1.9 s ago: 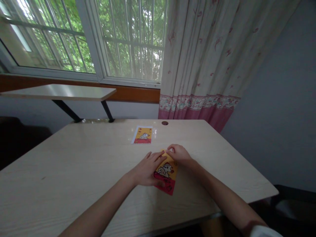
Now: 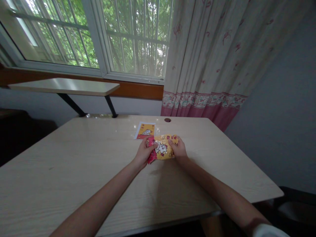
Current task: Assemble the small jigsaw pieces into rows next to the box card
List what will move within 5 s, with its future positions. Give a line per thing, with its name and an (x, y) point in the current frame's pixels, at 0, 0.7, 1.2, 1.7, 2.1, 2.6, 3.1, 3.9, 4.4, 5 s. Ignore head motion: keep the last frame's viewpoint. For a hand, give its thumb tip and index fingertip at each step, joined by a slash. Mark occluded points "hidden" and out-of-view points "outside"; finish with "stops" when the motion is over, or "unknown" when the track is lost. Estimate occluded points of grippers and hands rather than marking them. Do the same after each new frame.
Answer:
left hand: (159, 144)/(154, 137) (155, 139)/(150, 135) (155, 140)/(151, 135) (158, 144)/(156, 140) (157, 142)/(154, 139) (159, 143)/(158, 139) (163, 146)/(161, 141) (163, 148)/(161, 144) (161, 146)/(160, 139) (163, 151)/(162, 143)
right hand: (168, 140)/(171, 139) (164, 146)/(165, 139) (166, 143)/(168, 138) (167, 145)/(167, 142) (168, 145)/(165, 142) (165, 147)/(165, 141) (165, 144)/(164, 144) (165, 142)/(164, 145) (165, 145)/(165, 145) (162, 146)/(161, 146)

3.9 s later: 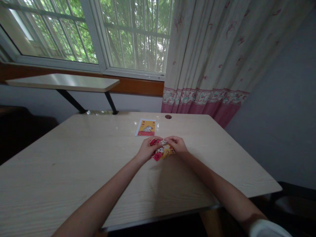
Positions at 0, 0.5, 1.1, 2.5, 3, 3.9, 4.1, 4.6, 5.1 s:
left hand: (164, 144)/(162, 141) (162, 143)/(161, 136) (164, 148)/(163, 140) (160, 142)/(160, 141) (152, 161)/(155, 154) (160, 145)/(158, 145) (158, 144)/(156, 143) (161, 146)/(158, 142) (161, 142)/(161, 142)
right hand: (166, 139)/(165, 141) (166, 141)/(165, 141) (163, 143)/(162, 143) (166, 140)/(165, 140) (160, 161)/(158, 152) (163, 147)/(162, 145) (163, 148)/(162, 145) (162, 148)/(161, 142) (164, 145)/(163, 143)

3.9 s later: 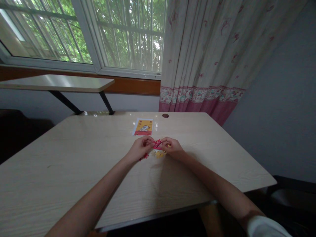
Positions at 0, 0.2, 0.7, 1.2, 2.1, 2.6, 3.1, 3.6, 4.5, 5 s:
left hand: (156, 144)/(155, 144) (155, 143)/(153, 142) (158, 144)/(155, 141) (157, 141)/(158, 141) (158, 143)/(156, 142) (156, 141)/(155, 139) (161, 146)/(162, 141) (159, 146)/(161, 144) (147, 159)/(147, 157) (157, 146)/(157, 148)

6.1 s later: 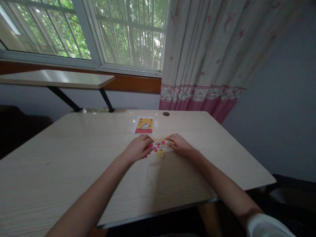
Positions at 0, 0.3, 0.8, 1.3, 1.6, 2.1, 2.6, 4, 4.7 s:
right hand: (168, 144)/(165, 140) (166, 145)/(162, 141) (167, 142)/(164, 139) (161, 143)/(159, 141) (162, 142)/(161, 140) (165, 141)/(163, 139) (172, 147)/(169, 142) (167, 144)/(165, 140) (166, 145)/(164, 142)

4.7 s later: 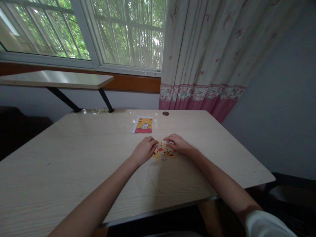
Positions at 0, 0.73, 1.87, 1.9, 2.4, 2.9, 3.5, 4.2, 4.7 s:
yellow and pink jigsaw puzzle pieces: (162, 151) (153, 151) (94, 150) (95, 152) (92, 156) stops
picture card in clear sleeve: (143, 125) (143, 125) (143, 125) (143, 125) (141, 124) (126, 125) (103, 127) stops
left hand: (157, 145)/(159, 144) (144, 154)/(146, 143) (88, 154)/(92, 144) (89, 153)/(93, 143) (149, 134)/(146, 129) unknown
right hand: (166, 144)/(164, 142) (160, 166)/(156, 141) (85, 159)/(93, 138) (91, 153)/(97, 136) (163, 126)/(159, 131) (178, 135)/(174, 137) (166, 149)/(167, 135) unknown

